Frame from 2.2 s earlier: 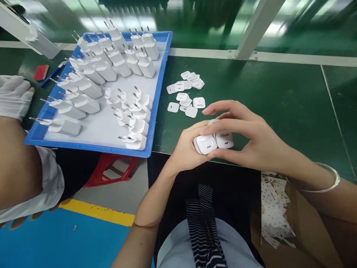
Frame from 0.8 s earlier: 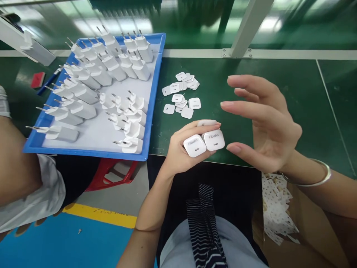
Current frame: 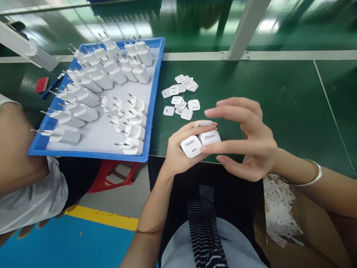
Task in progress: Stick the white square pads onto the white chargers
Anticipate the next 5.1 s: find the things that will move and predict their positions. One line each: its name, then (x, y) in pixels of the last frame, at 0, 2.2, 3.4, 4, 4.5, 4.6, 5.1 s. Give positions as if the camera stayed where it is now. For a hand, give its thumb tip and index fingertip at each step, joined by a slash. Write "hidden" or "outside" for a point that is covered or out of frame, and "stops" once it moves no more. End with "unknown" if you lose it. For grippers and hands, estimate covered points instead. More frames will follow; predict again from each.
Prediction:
pair of white chargers: (201, 144) hidden (96, 135) stops
pair of white chargers: hidden outside (193, 137) (191, 139) (194, 137) (191, 136) (196, 133)
small stack of white square pads: (204, 123) (191, 123) hidden (208, 128) (207, 124) (205, 123) (192, 115)
white square pad: hidden hidden hidden hidden hidden (213, 124) (228, 111)
left hand: (219, 155)/(218, 130) (193, 134)/(195, 131) (211, 154)/(213, 128) (199, 156)/(208, 138) (203, 151)/(209, 134) (202, 150)/(207, 134) (211, 139)/(206, 119)
right hand: (219, 153)/(206, 154) outside (225, 136)/(210, 116) (214, 135)/(201, 127) (212, 132)/(196, 124) (211, 132)/(198, 120) (219, 126)/(220, 102)

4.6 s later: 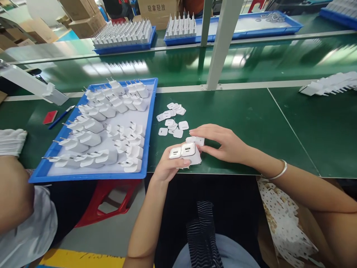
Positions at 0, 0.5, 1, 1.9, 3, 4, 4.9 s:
pair of white chargers: (183, 152) (187, 149) (191, 151) (191, 151) (192, 153) (193, 157) (194, 162)
small stack of white square pads: (192, 140) (182, 135) (183, 136) (183, 137) (185, 139) (188, 141) (195, 144)
white square pad: (199, 141) (207, 131) (195, 144) (195, 144) (197, 147) (198, 150) (201, 161)
left hand: (192, 162)/(196, 149) (200, 153)/(193, 137) (201, 152)/(194, 135) (201, 152)/(194, 137) (201, 153)/(195, 138) (203, 156)/(199, 142) (209, 175)/(209, 155)
right hand: (198, 147)/(187, 139) (202, 142)/(200, 125) (194, 155)/(191, 137) (193, 155)/(190, 137) (199, 154)/(192, 131) (198, 147)/(192, 137) (197, 143)/(197, 145)

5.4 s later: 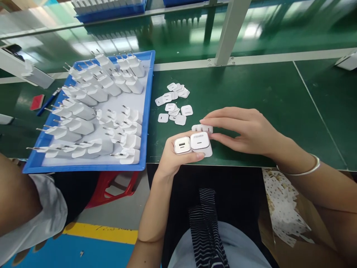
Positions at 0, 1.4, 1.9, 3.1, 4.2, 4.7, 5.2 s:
pair of white chargers: (192, 144) (199, 142) (200, 143) (195, 140) (195, 141) (198, 144) (198, 144)
small stack of white square pads: (199, 128) (192, 128) (192, 127) (186, 125) (186, 125) (190, 128) (190, 128)
white square pad: (200, 141) (204, 131) (204, 131) (201, 133) (201, 135) (203, 135) (204, 137)
white square pad: (207, 129) (197, 148) (198, 148) (188, 146) (188, 147) (193, 150) (193, 151)
left hand: (207, 158)/(205, 136) (205, 141)/(203, 127) (206, 141)/(204, 127) (205, 141)/(200, 125) (204, 143)/(200, 126) (208, 145)/(202, 128) (211, 149)/(204, 130)
right hand: (212, 134)/(203, 126) (201, 153)/(199, 149) (201, 154)/(201, 147) (202, 166)/(192, 155) (202, 156)/(195, 153) (198, 159)/(193, 147) (199, 157)/(193, 148)

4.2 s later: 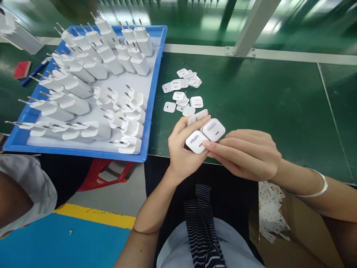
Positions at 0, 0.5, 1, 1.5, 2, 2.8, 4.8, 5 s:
pair of white chargers: (205, 136) (209, 140) (210, 140) (210, 141) (209, 143) (205, 205) hidden hidden
pair of white chargers: hidden hidden hidden hidden hidden hidden outside (355, 53)
small stack of white square pads: (197, 117) (202, 121) (203, 121) (203, 122) (205, 122) (204, 173) (227, 112) (232, 102)
white square pad: (214, 130) (217, 131) (217, 132) (217, 133) (218, 138) (219, 200) hidden hidden
white square pad: (197, 141) (203, 146) (203, 146) (202, 146) (199, 146) (193, 216) hidden hidden
left hand: (215, 139)/(214, 119) (221, 142)/(217, 122) (224, 146)/(219, 124) (222, 144)/(219, 124) (226, 149)/(223, 127) (216, 203)/(223, 176) (233, 135)/(230, 125) (248, 132)/(237, 115)
right hand: (212, 153)/(206, 149) (207, 156)/(204, 142) (208, 154)/(204, 143) (208, 156)/(205, 146) (231, 133)/(225, 128) (231, 125)/(223, 122) outside (313, 67)/outside

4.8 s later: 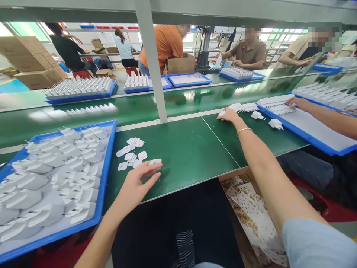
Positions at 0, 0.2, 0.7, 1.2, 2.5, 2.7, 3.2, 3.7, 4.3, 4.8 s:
pair of white chargers: (222, 115) (204, 118) (150, 159) (149, 173) (153, 175) stops
small stack of white square pads: (156, 162) (157, 156) (152, 159) (146, 162) (146, 165) stops
white square pad: hidden hidden hidden hidden (157, 156) (155, 164) (157, 169) stops
left hand: (162, 174)/(163, 167) (168, 169)/(166, 160) (158, 165)/(156, 158) (162, 172)/(156, 163) (162, 174)/(154, 163) stops
right hand: (214, 106)/(214, 101) (195, 125)/(200, 112) (154, 174)/(148, 150) (160, 166)/(153, 159) (160, 163)/(151, 153) (159, 171)/(150, 164) (160, 174)/(156, 167) (160, 175)/(159, 168) (161, 175)/(158, 168) (158, 178)/(156, 168)

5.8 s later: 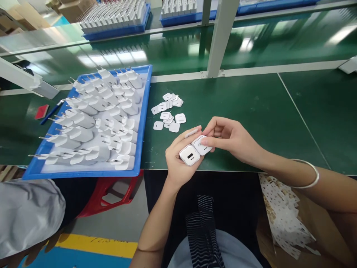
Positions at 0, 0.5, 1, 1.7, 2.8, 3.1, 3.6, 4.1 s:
pair of white chargers: (195, 150) (200, 159) (193, 148) (196, 147) (198, 148) (197, 149) (199, 150) (202, 152)
small stack of white square pads: (191, 132) (200, 138) (195, 133) (190, 131) (193, 131) (194, 131) (195, 132) hidden
white square pad: (202, 145) (208, 159) (201, 146) (200, 137) (203, 142) (205, 143) (208, 145) (210, 147)
white square pad: hidden (204, 135) (202, 130) (197, 152) (195, 152) (193, 152) (194, 153) (195, 155)
left hand: (209, 150)/(205, 133) (212, 168)/(214, 148) (210, 161)/(204, 140) (204, 147)/(200, 131) (206, 148)/(205, 133) (211, 150)/(207, 134) (215, 155)/(208, 137) (212, 154)/(211, 145)
right hand: (200, 147)/(210, 139) (203, 132)/(206, 134) (209, 134)/(197, 126) (199, 159)/(200, 150) (199, 163)/(197, 147) (203, 154)/(192, 148) (202, 155)/(192, 149) (201, 155)/(193, 152)

